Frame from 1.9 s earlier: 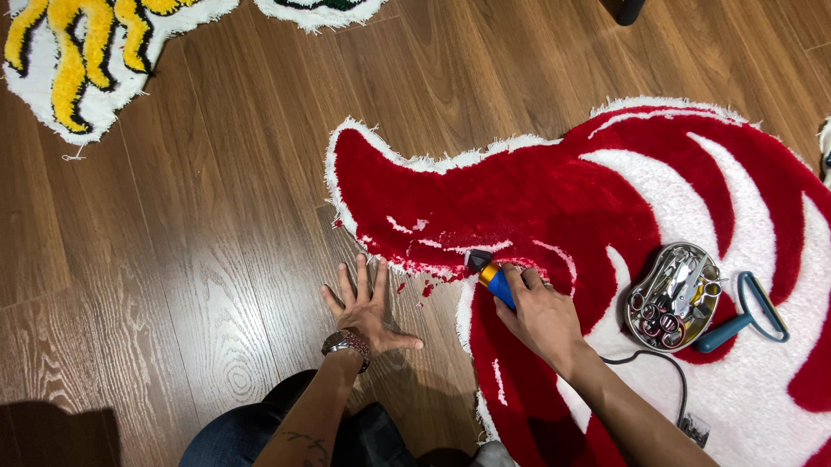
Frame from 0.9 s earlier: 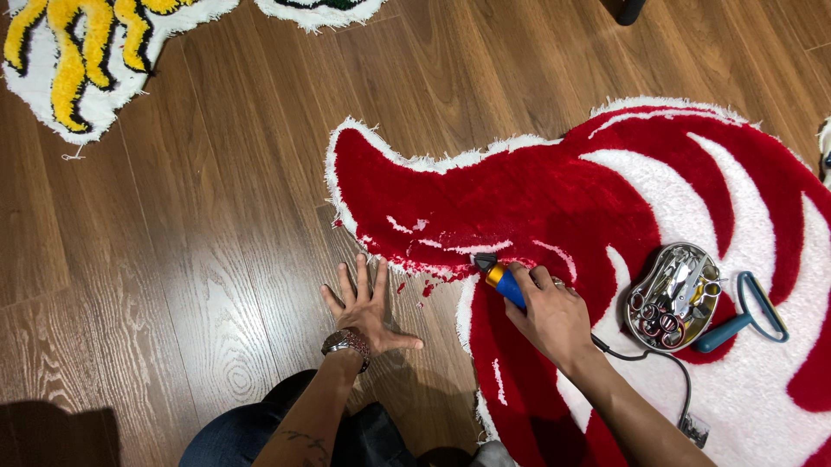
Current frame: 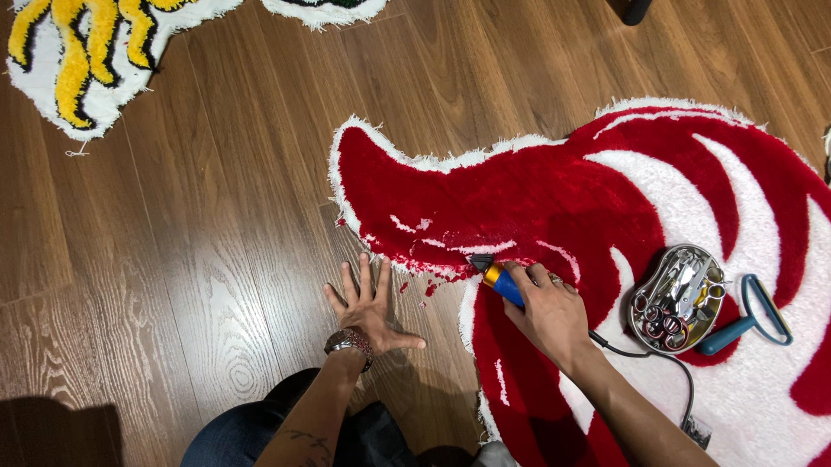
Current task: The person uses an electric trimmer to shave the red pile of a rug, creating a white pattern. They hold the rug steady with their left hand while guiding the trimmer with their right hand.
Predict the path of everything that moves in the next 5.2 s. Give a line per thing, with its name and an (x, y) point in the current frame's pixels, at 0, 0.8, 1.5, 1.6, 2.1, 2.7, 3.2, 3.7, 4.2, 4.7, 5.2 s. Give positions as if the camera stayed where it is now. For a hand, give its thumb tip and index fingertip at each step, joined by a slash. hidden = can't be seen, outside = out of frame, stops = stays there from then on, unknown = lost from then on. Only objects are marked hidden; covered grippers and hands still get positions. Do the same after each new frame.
blue and gold corded electric trimmer: (500, 280) (495, 280) (501, 280) (501, 280) (495, 280) (487, 281) (481, 281) (475, 280) (468, 281) (465, 284) (471, 298)
right hand: (508, 305)/(508, 268) (499, 305)/(502, 266) (501, 306)/(506, 269) (501, 306)/(507, 269) (493, 306)/(499, 268) (485, 306)/(490, 269) (478, 305)/(484, 270) (475, 306)/(481, 271) (469, 306)/(476, 270) (458, 311)/(472, 280) (465, 322)/(482, 284)

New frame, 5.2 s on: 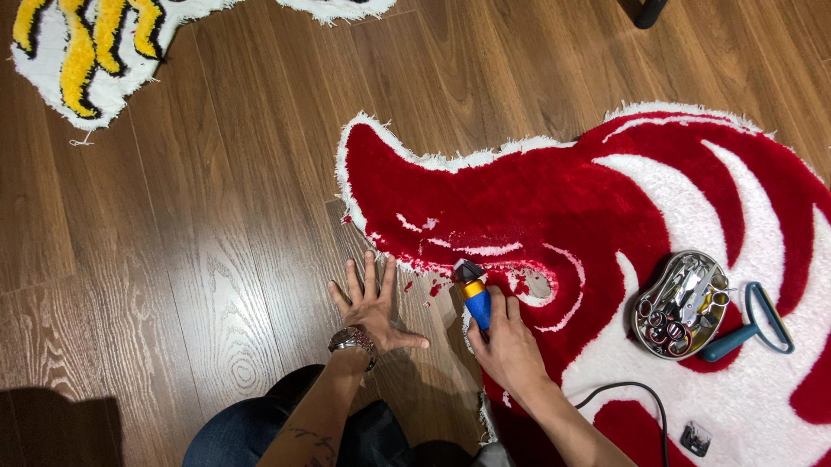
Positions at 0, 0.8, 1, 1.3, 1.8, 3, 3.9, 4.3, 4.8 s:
blue and gold corded electric trimmer: (476, 298) (471, 296) (470, 296) (467, 294) (464, 294) (456, 292) (450, 290) stops
right hand: (470, 323)/(488, 285) (465, 322)/(482, 284) (464, 320)/(479, 285) (461, 319)/(477, 282) (459, 320)/(474, 283) (453, 315)/(467, 279) (449, 316)/(460, 280) (445, 315)/(458, 277) (440, 314)/(454, 276)

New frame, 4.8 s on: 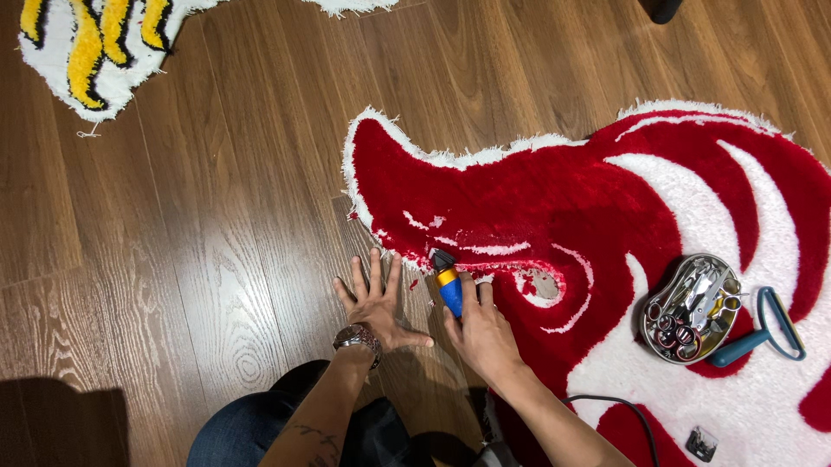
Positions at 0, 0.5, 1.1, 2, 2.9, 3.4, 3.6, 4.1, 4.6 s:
blue and gold corded electric trimmer: (451, 287) (455, 286) (477, 292) (482, 292) (476, 287) stops
right hand: (446, 314)/(460, 274) (446, 317)/(460, 279) (472, 317)/(492, 282) (476, 319)/(490, 285) (471, 311)/(483, 279) (470, 313)/(480, 282) (474, 314)/(485, 288) (468, 313)/(481, 287) (468, 311)/(480, 283)

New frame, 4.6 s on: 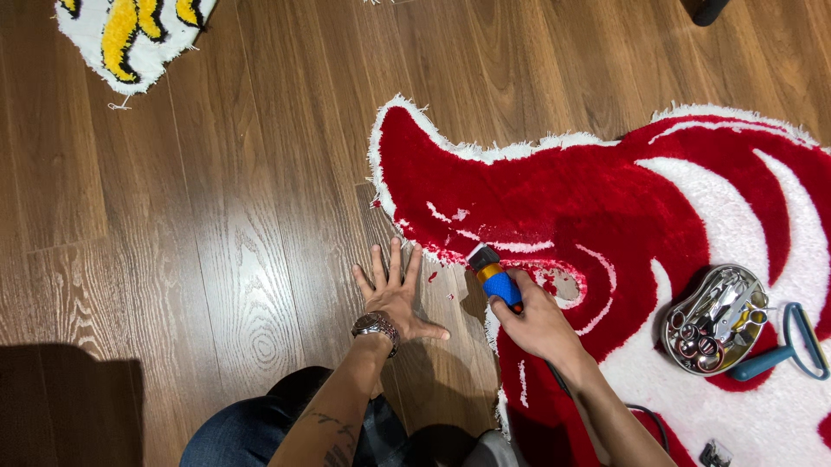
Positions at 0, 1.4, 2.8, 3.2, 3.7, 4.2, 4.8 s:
blue and gold corded electric trimmer: (496, 282) (486, 275) (492, 277) (489, 276) (485, 274) (479, 273) (474, 272)
right hand: (491, 306)/(503, 279) (481, 300)/(492, 272) (485, 302)/(494, 276) (485, 302)/(493, 275) (479, 298)/(487, 271) (472, 297)/(486, 270) (467, 295)/(480, 268)

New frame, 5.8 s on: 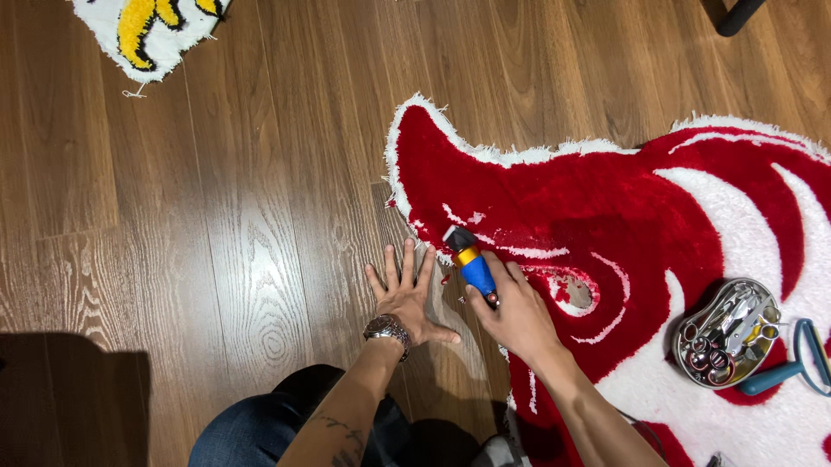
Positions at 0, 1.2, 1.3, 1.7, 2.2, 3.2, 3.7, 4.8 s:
blue and gold corded electric trimmer: (474, 267) (485, 289) (484, 288) (480, 286) (486, 292) (488, 306) (514, 309) (511, 306)
left hand: (386, 309)/(443, 245) (456, 346)/(438, 252) (456, 346)/(438, 252) (456, 347)/(438, 252) (455, 346)/(436, 252) (456, 346)/(437, 252) (466, 341)/(440, 256) (471, 318)/(442, 255)
right hand: (468, 292)/(483, 255) (476, 312)/(498, 276) (476, 310)/(496, 274) (471, 308)/(493, 270) (475, 315)/(493, 274) (479, 327)/(497, 288) (509, 331)/(526, 290) (508, 329)/(525, 289)

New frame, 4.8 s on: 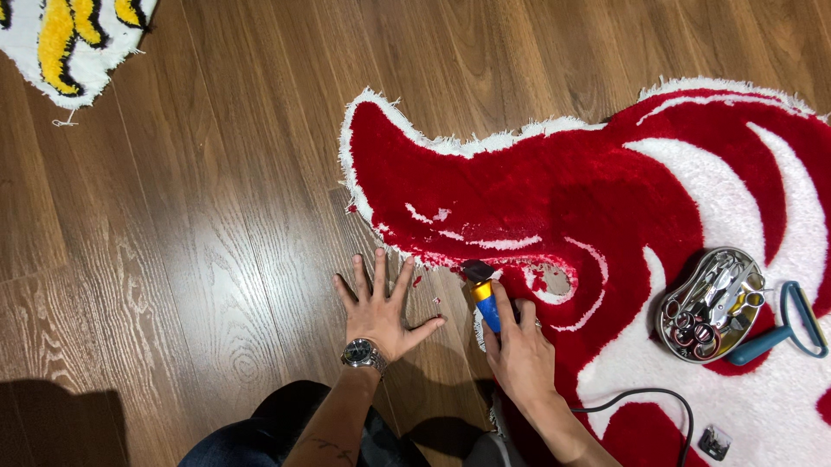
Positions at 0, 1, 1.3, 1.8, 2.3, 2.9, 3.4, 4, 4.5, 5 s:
blue and gold corded electric trimmer: (486, 302) (484, 307) (487, 306) (481, 303) (478, 301) (472, 300) (467, 299) (468, 303) (467, 301) (462, 299)
right hand: (485, 326)/(499, 284) (482, 331)/(496, 288) (483, 330)/(499, 287) (480, 326)/(493, 283) (479, 328)/(489, 282) (473, 325)/(483, 280) (466, 323)/(476, 279) (466, 329)/(478, 283) (465, 326)/(478, 280) (460, 325)/(472, 279)

